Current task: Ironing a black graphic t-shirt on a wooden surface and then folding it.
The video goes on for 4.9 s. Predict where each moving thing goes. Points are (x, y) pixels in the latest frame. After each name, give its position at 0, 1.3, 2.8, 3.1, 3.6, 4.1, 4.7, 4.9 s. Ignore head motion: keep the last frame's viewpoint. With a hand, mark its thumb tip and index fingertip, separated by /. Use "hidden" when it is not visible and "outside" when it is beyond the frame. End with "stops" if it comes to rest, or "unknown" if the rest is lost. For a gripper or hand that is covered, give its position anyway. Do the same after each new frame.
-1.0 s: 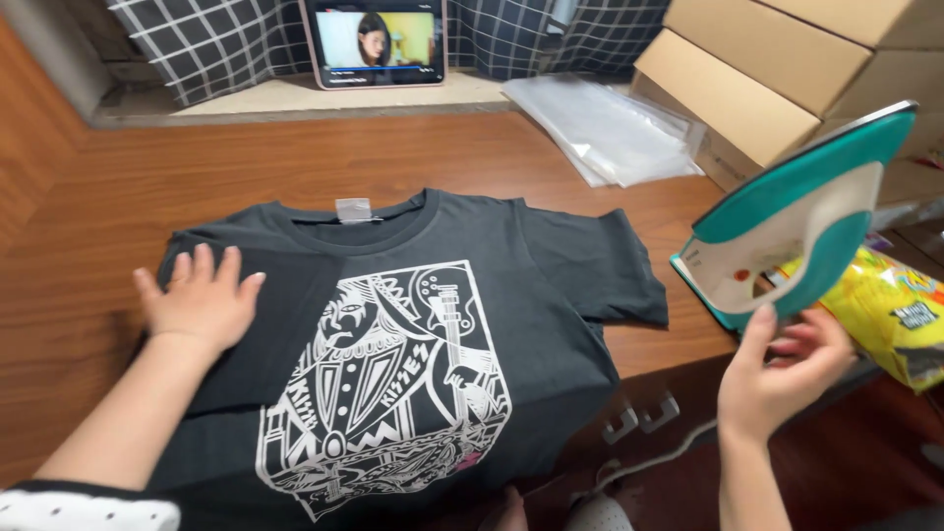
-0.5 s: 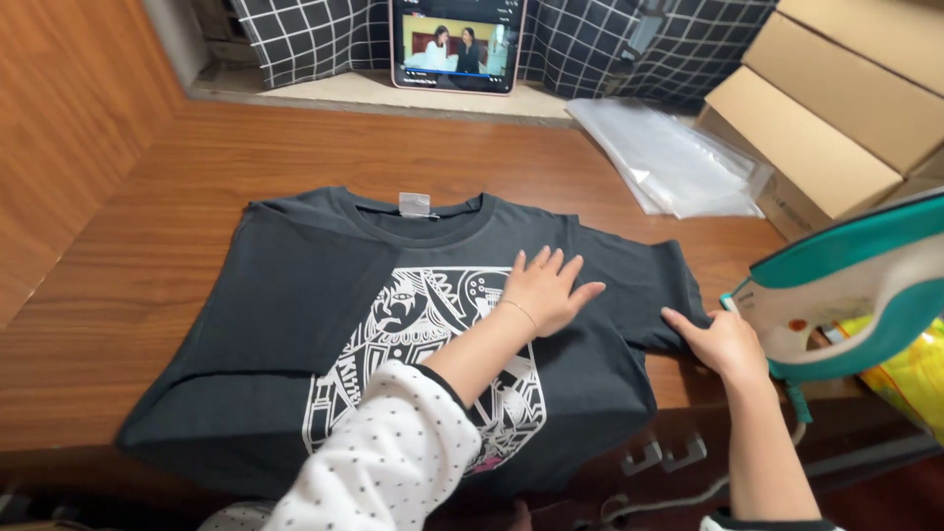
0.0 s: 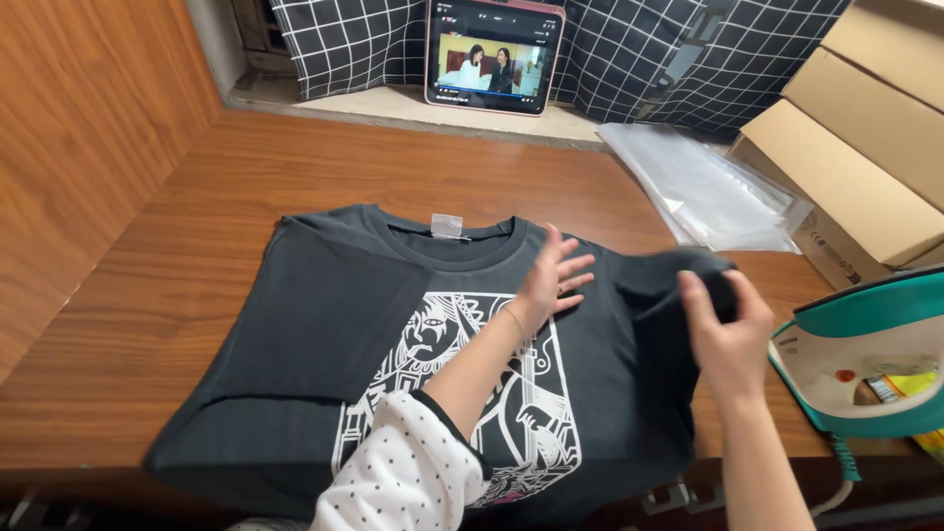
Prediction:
left hand: (549, 230)/(577, 245) (479, 277)/(487, 272) (532, 270)/(500, 262) (506, 280)/(483, 266) (488, 247)/(485, 252) (616, 314)/(579, 274) (567, 298)/(539, 260) (545, 319)/(516, 275)
right hand: (682, 280)/(693, 291) (554, 416)/(541, 386) (583, 241)/(586, 244) (584, 240)/(587, 243) (586, 238)/(591, 241) (587, 237)/(590, 235) (582, 269)/(580, 244) (577, 266)/(578, 241)

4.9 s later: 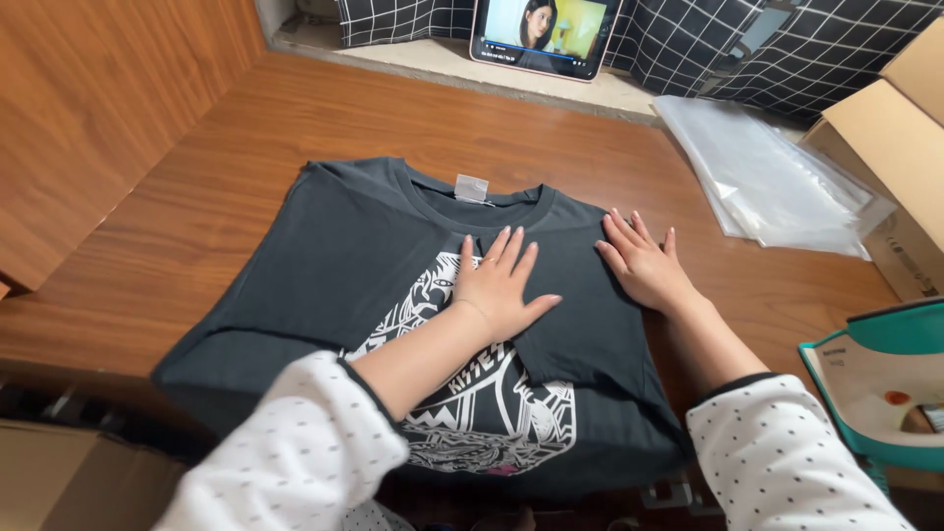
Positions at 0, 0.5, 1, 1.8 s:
left hand: (554, 296)/(531, 247) (585, 304)/(577, 263) (575, 372)/(543, 284) (577, 357)/(562, 287)
right hand: (599, 246)/(604, 219) (592, 296)/(591, 261) (586, 298)/(596, 261) outside

